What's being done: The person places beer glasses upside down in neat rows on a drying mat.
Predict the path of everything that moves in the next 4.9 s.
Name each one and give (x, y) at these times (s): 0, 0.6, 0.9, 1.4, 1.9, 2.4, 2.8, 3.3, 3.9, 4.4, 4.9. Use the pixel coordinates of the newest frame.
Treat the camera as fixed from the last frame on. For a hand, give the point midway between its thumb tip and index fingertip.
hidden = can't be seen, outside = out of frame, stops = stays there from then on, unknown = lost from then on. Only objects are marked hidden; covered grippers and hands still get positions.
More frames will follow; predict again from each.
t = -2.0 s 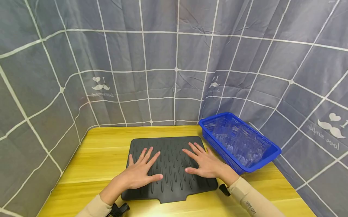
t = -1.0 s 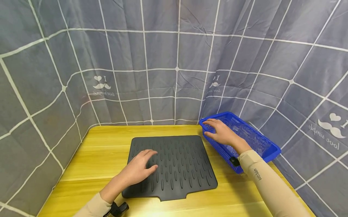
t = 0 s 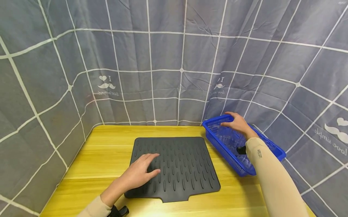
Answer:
clear glass beer mug: (226, 130) (226, 130) (225, 129) (226, 129) (224, 126) (223, 123) (223, 119) (218, 117) (210, 123) (202, 129) (195, 136)
right hand: (222, 118) (221, 121) (222, 124) (221, 122) (222, 119) (225, 113) (227, 109) (225, 107) (221, 113) (213, 120) (207, 128)

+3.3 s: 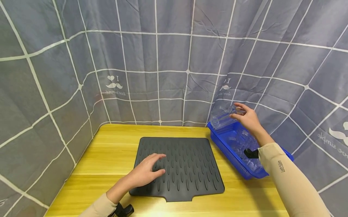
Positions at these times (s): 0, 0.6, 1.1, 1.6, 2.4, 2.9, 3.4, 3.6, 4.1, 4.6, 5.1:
clear glass beer mug: (223, 119) (216, 124) (208, 130) (201, 137) (195, 146) (191, 149) (186, 151) (185, 151) (184, 153) (182, 153) (178, 151)
left hand: (165, 163) (163, 162) (164, 162) (166, 160) (169, 153) (171, 152) (170, 151) (170, 151) (170, 152) (168, 150) (164, 148)
right hand: (231, 109) (226, 114) (218, 121) (213, 129) (206, 139) (203, 142) (197, 145) (197, 145) (195, 147) (193, 147) (190, 147)

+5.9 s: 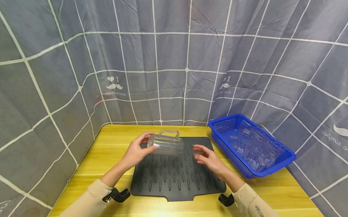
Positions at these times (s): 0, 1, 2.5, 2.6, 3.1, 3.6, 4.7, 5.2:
clear glass beer mug: (166, 145) (151, 139) (148, 136) (149, 136) stops
left hand: (154, 140) (145, 131) (147, 127) (148, 127) (151, 127) (152, 127) (153, 125) (155, 131)
right hand: (192, 151) (194, 155) (197, 158) (197, 157) unknown

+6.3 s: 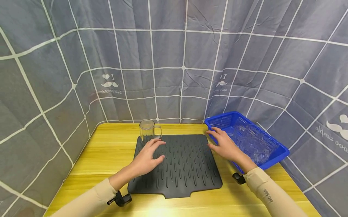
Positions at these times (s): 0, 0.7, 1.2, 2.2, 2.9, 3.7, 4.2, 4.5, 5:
left hand: (164, 150) (166, 156) (166, 159) (162, 161) (161, 161) (160, 159) (162, 160) (164, 161) (165, 161)
right hand: (205, 138) (221, 131) (228, 130) (234, 133) (233, 134) (232, 134) (232, 133) (234, 129) (237, 121)

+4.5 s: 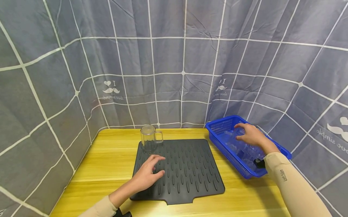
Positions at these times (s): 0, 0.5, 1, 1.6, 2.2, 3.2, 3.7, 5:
clear glass beer mug: (234, 136) (234, 132) (232, 127) (224, 127) (215, 131) (201, 144) (194, 150) (183, 156)
left hand: (164, 165) (166, 165) (166, 165) (166, 164) (166, 164) (168, 161) (168, 160) (168, 156)
right hand: (234, 133) (237, 124) (239, 119) (234, 119) (226, 123) (213, 136) (206, 143) (194, 150)

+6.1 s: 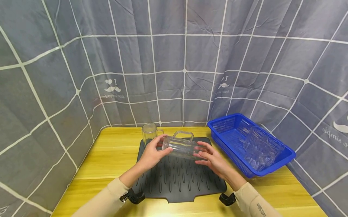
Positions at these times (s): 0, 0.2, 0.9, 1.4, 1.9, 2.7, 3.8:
clear glass beer mug: (180, 147) (179, 146) (178, 139) (177, 138) stops
left hand: (168, 142) (169, 139) (173, 131) (174, 129) (175, 127) stops
right hand: (196, 148) (197, 149) (196, 157) (197, 158) (198, 159) stops

